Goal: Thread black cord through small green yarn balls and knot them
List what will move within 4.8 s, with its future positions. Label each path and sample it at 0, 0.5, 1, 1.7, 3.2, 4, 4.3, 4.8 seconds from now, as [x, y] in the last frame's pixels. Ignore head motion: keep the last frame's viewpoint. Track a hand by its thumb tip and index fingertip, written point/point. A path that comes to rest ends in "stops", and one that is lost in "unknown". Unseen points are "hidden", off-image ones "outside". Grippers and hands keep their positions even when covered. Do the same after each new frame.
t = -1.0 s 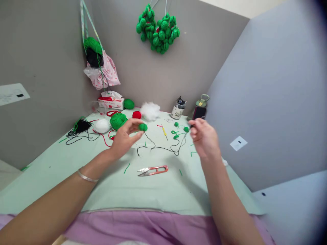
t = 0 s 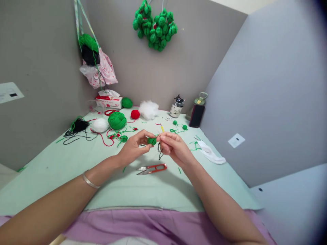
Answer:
black cord: [160, 152] [154, 157] [153, 157] [153, 156] [161, 146] [151, 150] [158, 147] [165, 144]
left hand: [152, 145]/[155, 138] [150, 138]/[150, 131] [151, 140]/[152, 132] [153, 141]/[150, 134] [147, 145]/[151, 139] [151, 142]/[153, 136] [150, 145]/[153, 139] [150, 144]/[154, 138]
right hand: [161, 137]/[157, 142] [163, 137]/[161, 140] [160, 141]/[156, 143] [157, 143]/[155, 146] [202, 118]/[200, 121] [155, 143]/[153, 144] [170, 132]/[168, 134] [187, 123]/[183, 121]

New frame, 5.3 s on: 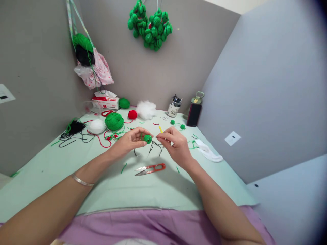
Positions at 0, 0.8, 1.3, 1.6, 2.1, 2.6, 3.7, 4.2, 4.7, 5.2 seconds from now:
right hand: [161, 137]/[157, 139] [160, 141]/[156, 143] [159, 141]/[156, 144] [158, 141]/[153, 143] [157, 141]/[153, 141] stops

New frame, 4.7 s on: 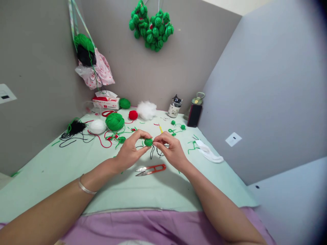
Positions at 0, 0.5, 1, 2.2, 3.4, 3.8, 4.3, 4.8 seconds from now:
small green yarn ball: [149, 142] [148, 144] [149, 143] [150, 141] [149, 141] [149, 145] [148, 147] [148, 149]
black cord: [155, 152] [155, 152] [157, 151] [156, 150] [154, 151] [153, 156] [154, 158] [155, 159]
left hand: [149, 146]/[150, 140] [150, 148]/[153, 139] [152, 148]/[151, 138] [153, 144]/[154, 137] [154, 144]/[151, 139] [155, 149]/[153, 146] [154, 150]/[152, 147] [155, 152]/[152, 149]

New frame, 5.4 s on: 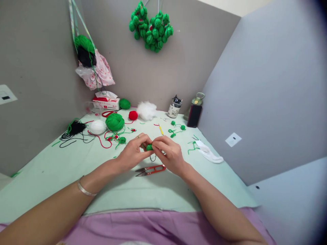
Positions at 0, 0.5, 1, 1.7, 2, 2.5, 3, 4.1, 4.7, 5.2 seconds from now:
small green yarn ball: [149, 148] [131, 130] [127, 125] [136, 132] [145, 135] [145, 135] [147, 134] [148, 137] [147, 138] [147, 143]
black cord: [153, 157] [149, 146] [144, 149] [139, 151] [140, 157] [151, 167] [151, 168] [152, 167] [152, 167] [153, 170]
left hand: [154, 150]/[152, 149] [135, 132]/[135, 125] [132, 126]/[127, 120] [141, 133]/[139, 125] [148, 140]/[148, 132] [148, 137]/[148, 129] [148, 138]/[148, 130] [148, 140]/[151, 134] [151, 142]/[150, 136] [149, 147]/[152, 142]
right hand: [156, 146]/[152, 150] [188, 164]/[182, 168] unknown

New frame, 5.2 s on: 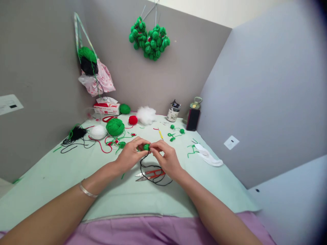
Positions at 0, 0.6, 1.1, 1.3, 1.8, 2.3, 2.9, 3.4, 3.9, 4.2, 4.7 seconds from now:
small green yarn ball: [146, 148] [145, 149] [137, 144] [141, 142] [137, 140] [141, 141] [148, 144] [149, 148] [147, 142] stops
black cord: [152, 174] [153, 170] [159, 159] [160, 155] [140, 162] [143, 173] [146, 168] stops
left hand: [149, 151]/[151, 146] [147, 152]/[150, 147] [139, 147]/[141, 144] [144, 146]/[145, 141] [140, 143]/[142, 138] [145, 146]/[145, 138] [149, 146]/[148, 140] [150, 151]/[149, 146] [147, 142]/[148, 138] [147, 141]/[147, 137] [149, 146]/[151, 142]
right hand: [153, 149]/[150, 150] [162, 136]/[162, 141] unknown

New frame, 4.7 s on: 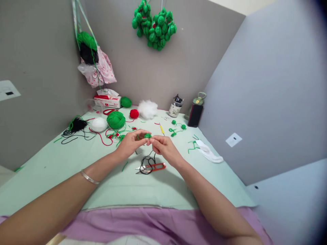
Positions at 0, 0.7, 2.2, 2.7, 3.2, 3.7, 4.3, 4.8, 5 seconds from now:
small green yarn ball: [148, 136] [148, 135] [148, 137] [145, 137] [122, 123] [148, 139] [147, 140] [149, 140] [151, 141]
black cord: [147, 163] [148, 164] [147, 163] [146, 157] [193, 122] [165, 150] [159, 153] stops
left hand: [150, 140]/[152, 136] [148, 135]/[150, 133] [150, 141]/[149, 135] [147, 141]/[147, 136] [126, 127]/[125, 124] [149, 143]/[150, 136] [149, 145]/[151, 137] [151, 143]/[153, 136] [153, 145]/[154, 138]
right hand: [151, 138]/[149, 145] [157, 138]/[155, 140] [152, 140]/[154, 139] [171, 125]/[171, 129] [249, 126]/[250, 124] [168, 131]/[168, 133] [156, 141]/[155, 144] stops

